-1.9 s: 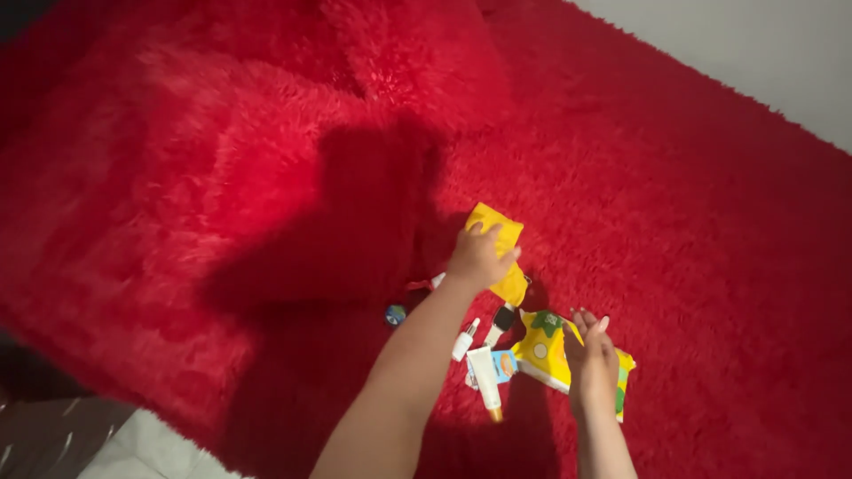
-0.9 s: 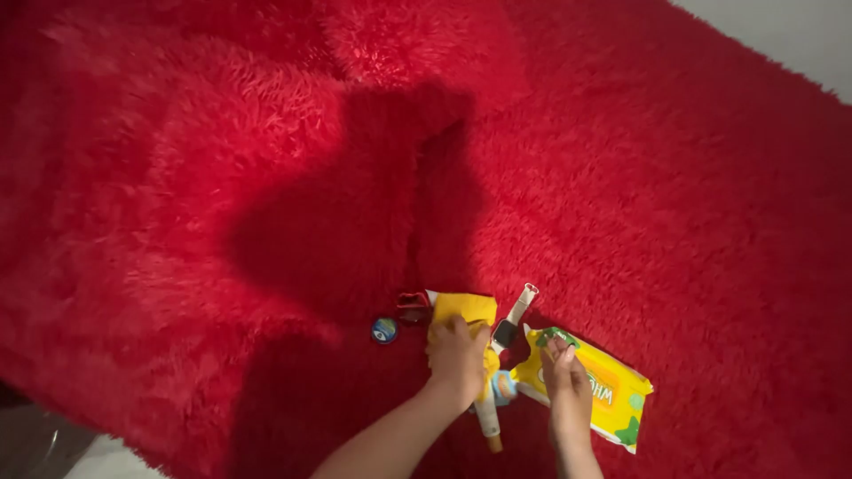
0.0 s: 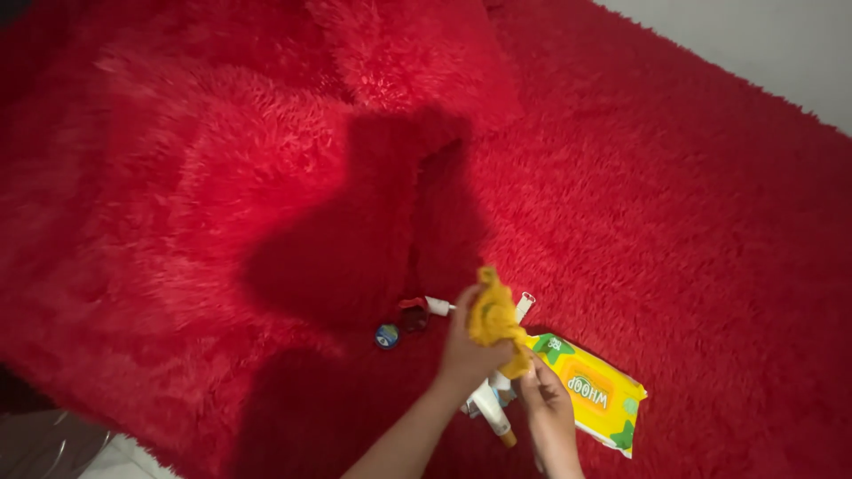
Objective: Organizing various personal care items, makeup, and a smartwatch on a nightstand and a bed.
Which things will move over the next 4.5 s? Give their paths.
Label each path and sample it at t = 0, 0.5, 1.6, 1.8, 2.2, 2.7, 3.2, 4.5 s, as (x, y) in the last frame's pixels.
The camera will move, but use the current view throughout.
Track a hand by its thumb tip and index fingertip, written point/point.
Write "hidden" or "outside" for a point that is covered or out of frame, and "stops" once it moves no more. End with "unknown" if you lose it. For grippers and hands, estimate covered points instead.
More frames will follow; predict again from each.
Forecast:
yellow cloth: (495, 319) (534, 340) (454, 302) (455, 295) (492, 263) (556, 325) (570, 336) (502, 263)
small white dropper bottle: hidden (539, 384) (545, 370) (546, 369) (556, 368) (570, 388) (587, 386) (591, 391)
small white dropper bottle: (441, 306) (441, 306) hidden hidden hidden (543, 377) hidden (554, 382)
left hand: (509, 344)/(487, 294) (526, 340)/(520, 330) (454, 313)/(459, 300) (459, 297)/(461, 288) (498, 275)/(479, 242) (561, 330)/(554, 308) (563, 352)/(558, 324) (569, 362)/(565, 373)
right hand: (530, 371)/(522, 353) (528, 379)/(526, 365) (550, 379)/(545, 361) (552, 378)/(546, 358) (562, 377)/(556, 355) (578, 384)/(569, 365) (573, 387)/(574, 365) (565, 390)/(577, 368)

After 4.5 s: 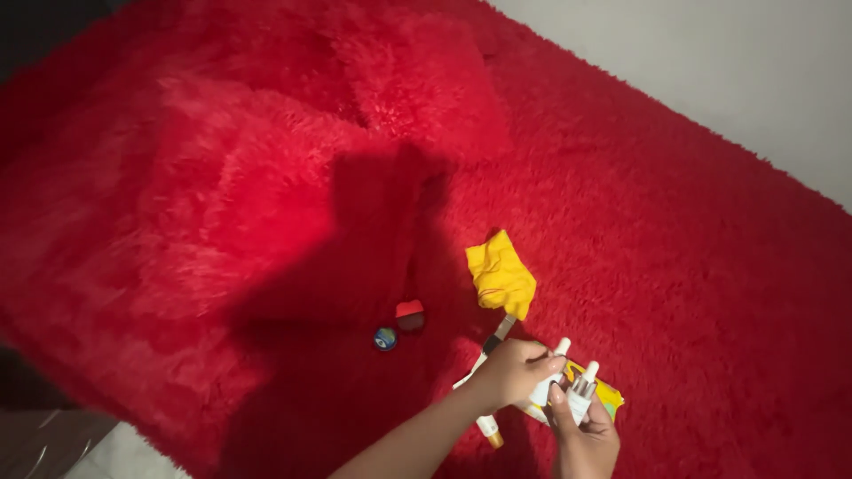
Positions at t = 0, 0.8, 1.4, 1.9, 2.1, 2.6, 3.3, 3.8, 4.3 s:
small white dropper bottle: (580, 395) (557, 388) (381, 304) (45, 411) outside outside outside outside outside
small white dropper bottle: (549, 375) (538, 372) (335, 291) (5, 382) outside outside outside outside outside
left hand: (561, 362)/(557, 375) (562, 389)/(539, 385) (389, 291)/(375, 294) (95, 374)/(85, 363) outside outside outside outside outside
right hand: (557, 394)/(568, 375) (532, 400)/(544, 369) (365, 336)/(367, 292) (47, 458)/(42, 397) outside outside outside outside outside

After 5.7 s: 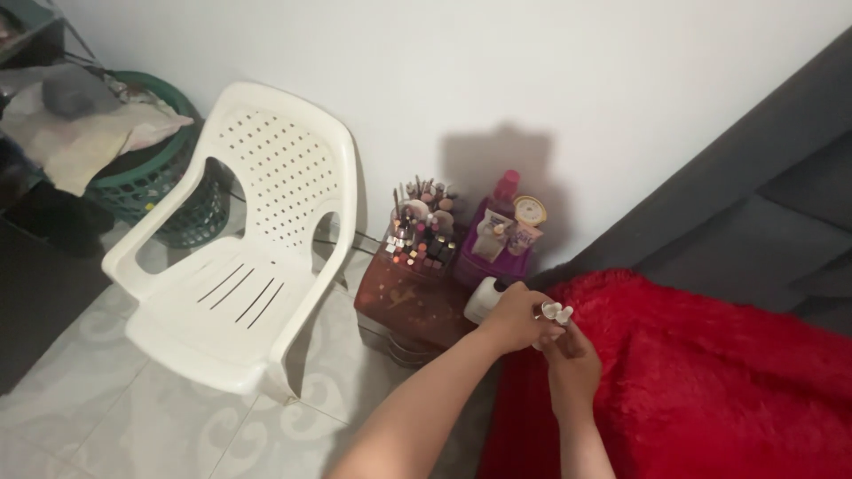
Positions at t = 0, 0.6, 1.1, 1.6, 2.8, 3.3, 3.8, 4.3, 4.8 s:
small white dropper bottle: (560, 321) (563, 308) (547, 271) (541, 253) hidden hidden hidden hidden (530, 237)
small white dropper bottle: (547, 311) (553, 289) (531, 257) hidden hidden hidden hidden hidden hidden
left hand: (559, 333)/(552, 309) (565, 306)/(550, 285) (532, 267)/(530, 256) (529, 259)/(527, 253) (544, 235)/(545, 230) (544, 239)/(541, 242) (541, 245)/(541, 246) (544, 242)/(544, 237) (551, 197)/(550, 193)
right hand: (546, 335)/(556, 312) (550, 322)/(560, 304) (539, 285)/(550, 270) (534, 267)/(542, 254) (531, 267)/(534, 260) (533, 262)/(537, 257) (531, 264)/(538, 262) (533, 258)/(539, 255) (555, 275)/(568, 266)

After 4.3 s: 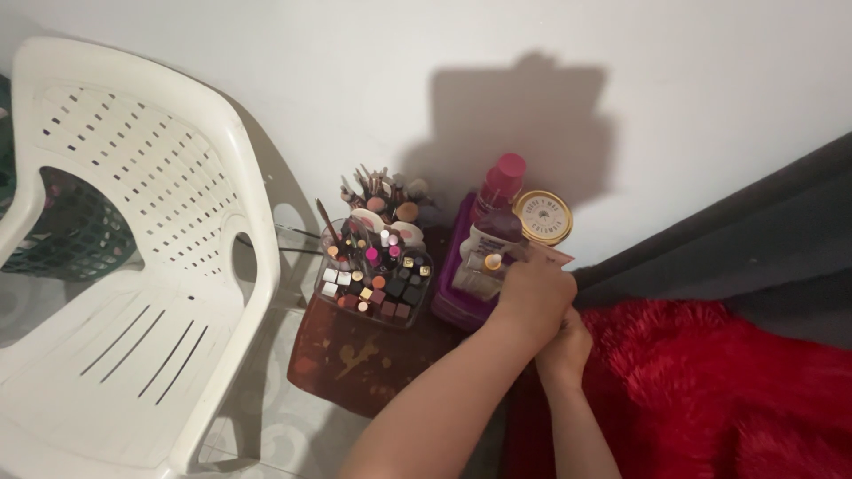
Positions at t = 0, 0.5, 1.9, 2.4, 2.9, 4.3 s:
left hand: (552, 302)/(551, 291) (562, 262)/(560, 244) outside outside outside outside
right hand: (536, 312)/(544, 304) (568, 344)/(587, 325) outside unknown

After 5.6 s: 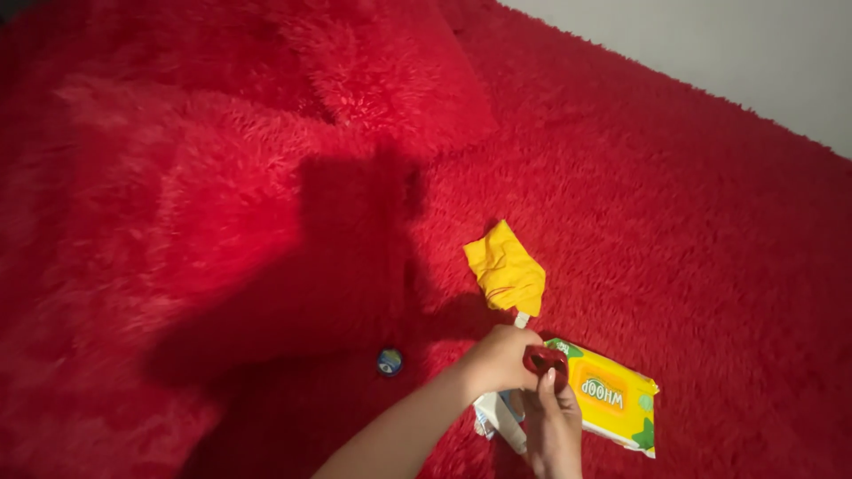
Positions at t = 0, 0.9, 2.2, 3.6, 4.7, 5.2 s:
yellow cloth: (506, 270) (551, 320) (600, 395) (493, 310) (493, 310) hidden
dark red perfume bottle: (546, 365) (574, 379) (564, 430) (566, 395) (421, 422) outside
left hand: (540, 379)/(540, 351) (537, 322)/(540, 289) (592, 423)/(595, 418) (560, 410)/(562, 385) (437, 412)/(431, 370) outside/(222, 446)
right hand: (552, 375)/(535, 361) (577, 385)/(571, 374) (572, 420)/(576, 396) (565, 404)/(563, 380) unknown

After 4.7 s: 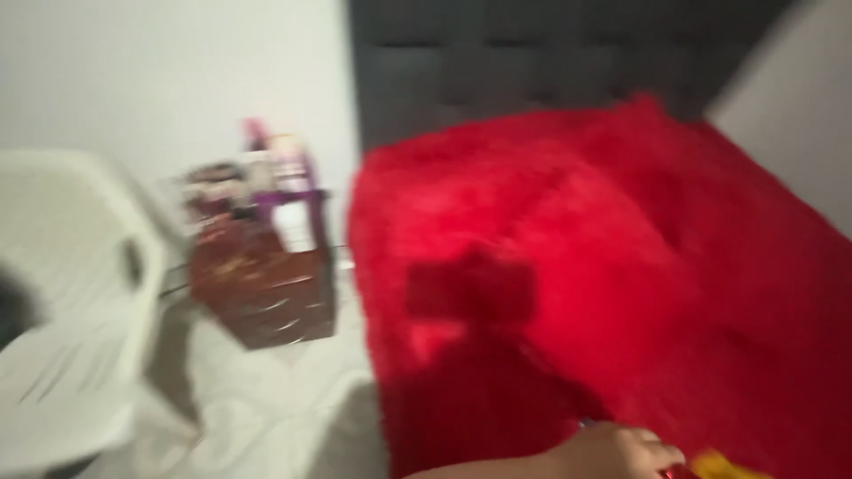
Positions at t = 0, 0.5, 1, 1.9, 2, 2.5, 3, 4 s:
dark red perfume bottle: (670, 472) (500, 369) (372, 291) (202, 257) (206, 254) (205, 257) (210, 253) (216, 246)
left hand: outside/(673, 457) (509, 385)/(519, 365) (322, 293)/(341, 273) (187, 262)/(191, 245) (194, 262)/(198, 248) (198, 261)/(199, 253) (208, 256)/(208, 247) (215, 255)/(208, 238)

